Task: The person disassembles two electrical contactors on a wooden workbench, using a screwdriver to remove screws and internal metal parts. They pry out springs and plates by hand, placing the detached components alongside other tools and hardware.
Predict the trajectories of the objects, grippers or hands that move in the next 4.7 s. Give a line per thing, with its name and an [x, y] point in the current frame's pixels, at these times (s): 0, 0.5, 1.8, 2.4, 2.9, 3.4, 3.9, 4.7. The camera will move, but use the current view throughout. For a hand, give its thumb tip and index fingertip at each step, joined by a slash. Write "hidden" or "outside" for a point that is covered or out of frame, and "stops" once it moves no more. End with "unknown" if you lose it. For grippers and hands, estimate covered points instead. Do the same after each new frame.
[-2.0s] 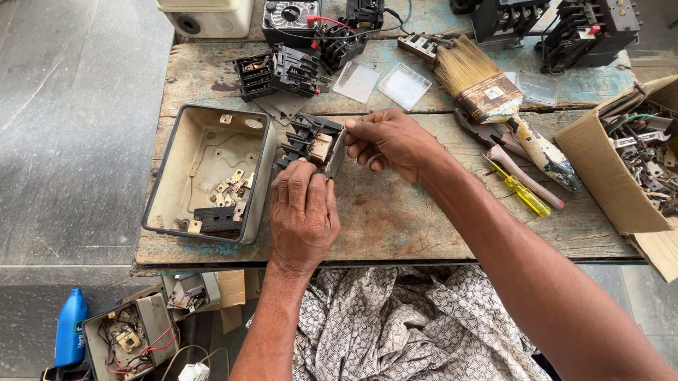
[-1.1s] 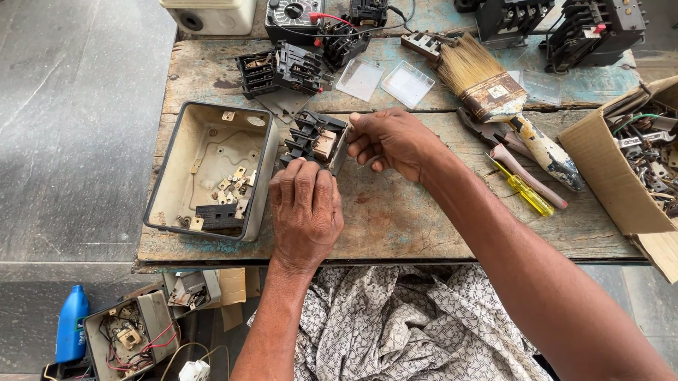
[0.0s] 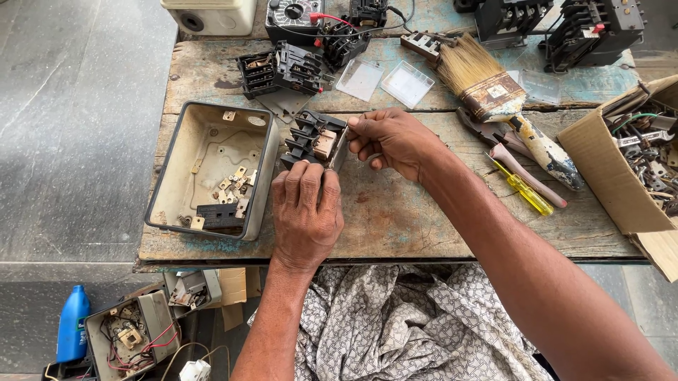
black contactor body: [315, 141] [315, 139] [315, 139] [316, 140] [315, 141] [321, 126] [335, 124] [328, 129]
green-handled screwdriver with yellow shaft: hidden hidden [429, 179] [429, 179] [429, 179] [429, 179] [427, 164] [433, 178]
grey metal base plate: [339, 150] [339, 150] [339, 151] [340, 149] [338, 153] [346, 135] [357, 135] [347, 142]
small metal screw: [347, 126] [350, 125] hidden hidden hidden [362, 178] stops
small metal screw: hidden hidden hidden [328, 172] [346, 170] [363, 167] stops
left hand: [332, 183]/[332, 170] [330, 183]/[330, 170] [330, 178]/[324, 167] [319, 188]/[313, 168] [318, 180]/[302, 145] [352, 148]/[322, 102] [345, 148]/[331, 108] [350, 150]/[325, 111]
right hand: [352, 121]/[351, 136] [358, 118]/[354, 135] [350, 203]/[355, 191] [332, 173]/[332, 188] [357, 177]/[357, 174] [395, 168]/[398, 162] [421, 165]/[429, 164] [436, 197]/[427, 176]

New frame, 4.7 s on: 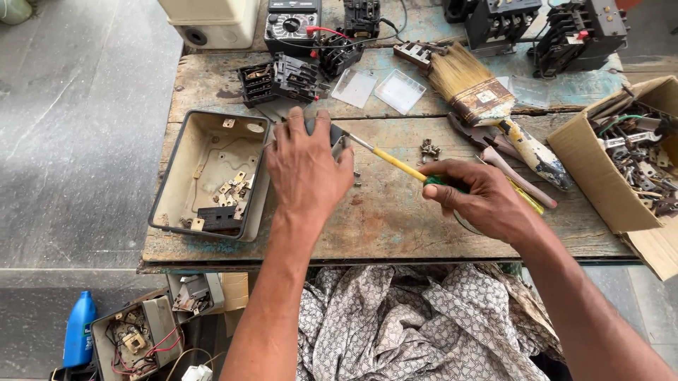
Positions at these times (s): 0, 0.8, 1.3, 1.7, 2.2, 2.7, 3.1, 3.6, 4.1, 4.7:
green-handled screwdriver with yellow shaft: [422, 178] [423, 185] [423, 181] [423, 179] [417, 168] [429, 160] stops
left hand: [345, 153]/[320, 116] [331, 157]/[319, 115] [344, 144]/[330, 117] [344, 141]/[329, 119] [343, 140]/[328, 119] [336, 141]/[322, 117] stops
right hand: [427, 197]/[420, 177] [424, 203]/[421, 180] [423, 202]/[420, 177] [423, 202]/[422, 175] [424, 191]/[415, 166] [430, 177]/[441, 152] [435, 166]/[434, 161] [421, 183]/[436, 152] [428, 170]/[428, 159] [435, 173]/[440, 152]

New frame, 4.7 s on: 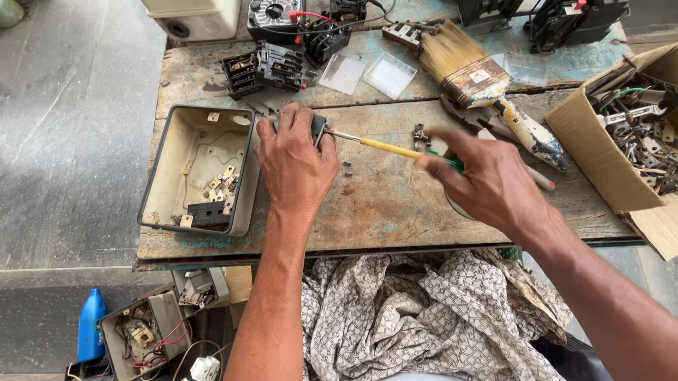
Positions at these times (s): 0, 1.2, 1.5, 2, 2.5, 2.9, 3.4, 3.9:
green-handled screwdriver with yellow shaft: [416, 155] [392, 163] [414, 186] stops
left hand: [327, 138]/[310, 116] [326, 140]/[310, 114] [323, 152]/[309, 112] stops
right hand: [428, 165]/[434, 143] [379, 158]/[385, 152] [331, 128]/[335, 145] [328, 132]/[334, 141] [330, 124]/[332, 146] [331, 129]/[336, 143] [335, 124]/[337, 143] [333, 123]/[332, 146]

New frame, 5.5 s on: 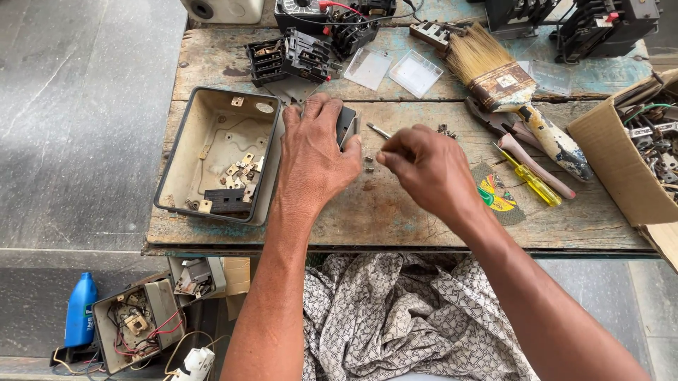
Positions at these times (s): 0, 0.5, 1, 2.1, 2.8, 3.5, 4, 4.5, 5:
black contactor body: [341, 124] [335, 125] [334, 127] [325, 120] [326, 120] [325, 116] stops
green-handled screwdriver with yellow shaft: [440, 171] [407, 154] [437, 150] [366, 109] [435, 165] [462, 174] [472, 167] [468, 169] [456, 165]
grey metal base plate: [351, 130] [355, 127] hidden [350, 127] [342, 130] [340, 123] stops
small metal screw: [367, 140] [386, 172] stops
left hand: [351, 144]/[334, 104] [344, 139]/[335, 117] [347, 161]/[330, 112] [339, 172]/[297, 114] [349, 134]/[313, 87] [352, 126]/[319, 86] [352, 126]/[331, 85] stops
right hand: [383, 159]/[390, 162] [404, 174]/[409, 164] [432, 155]/[440, 156] [330, 159]/[356, 105] [428, 182]/[411, 158] [434, 194]/[426, 166] [440, 183]/[429, 157] [431, 186]/[420, 160] [428, 187]/[419, 157]

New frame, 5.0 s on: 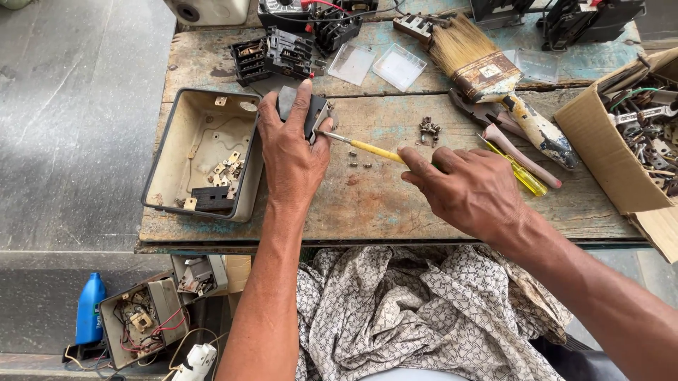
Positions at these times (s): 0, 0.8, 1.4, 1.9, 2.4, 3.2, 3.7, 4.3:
green-handled screwdriver with yellow shaft: [403, 160] [409, 158] [409, 159] [408, 156] [408, 161] [410, 158] [413, 155] [416, 157]
left hand: [330, 123]/[311, 83] [330, 124]/[306, 82] [328, 124]/[304, 81] [330, 124]/[304, 82] [333, 126]/[303, 81] [330, 127]/[302, 84] [329, 133]/[300, 85] [327, 137]/[294, 85]
right hand: [407, 182]/[399, 152] [407, 177]/[424, 136] [404, 182]/[422, 140] [411, 161]/[421, 149] [415, 161]/[418, 162] [402, 176]/[427, 155] [396, 155]/[411, 137] [318, 136]/[322, 132]

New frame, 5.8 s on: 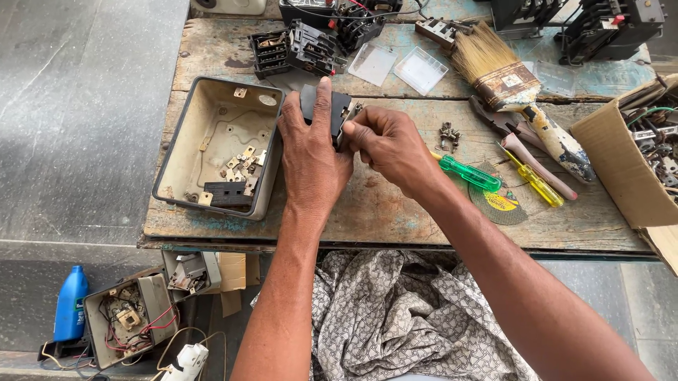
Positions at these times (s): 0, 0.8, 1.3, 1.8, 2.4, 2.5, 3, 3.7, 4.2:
grey metal base plate: [350, 116] [348, 119] [347, 120] [347, 120] [346, 121] [347, 121] [349, 124] [349, 124] [365, 137]
left hand: [351, 139]/[324, 80] [353, 145]/[323, 81] [354, 144]/[323, 82] [356, 144]/[323, 81] [355, 148]/[323, 81] [356, 149]/[322, 81] [354, 142]/[322, 81] [353, 147]/[320, 83] [353, 166]/[325, 83]
right hand: [343, 126]/[345, 141] [348, 122]/[348, 146] [345, 135]/[348, 133] [345, 134]/[349, 133] [345, 138]/[349, 135] [345, 138]/[350, 133] [355, 133]/[357, 137] [351, 152]/[376, 103] [362, 157]/[380, 107]

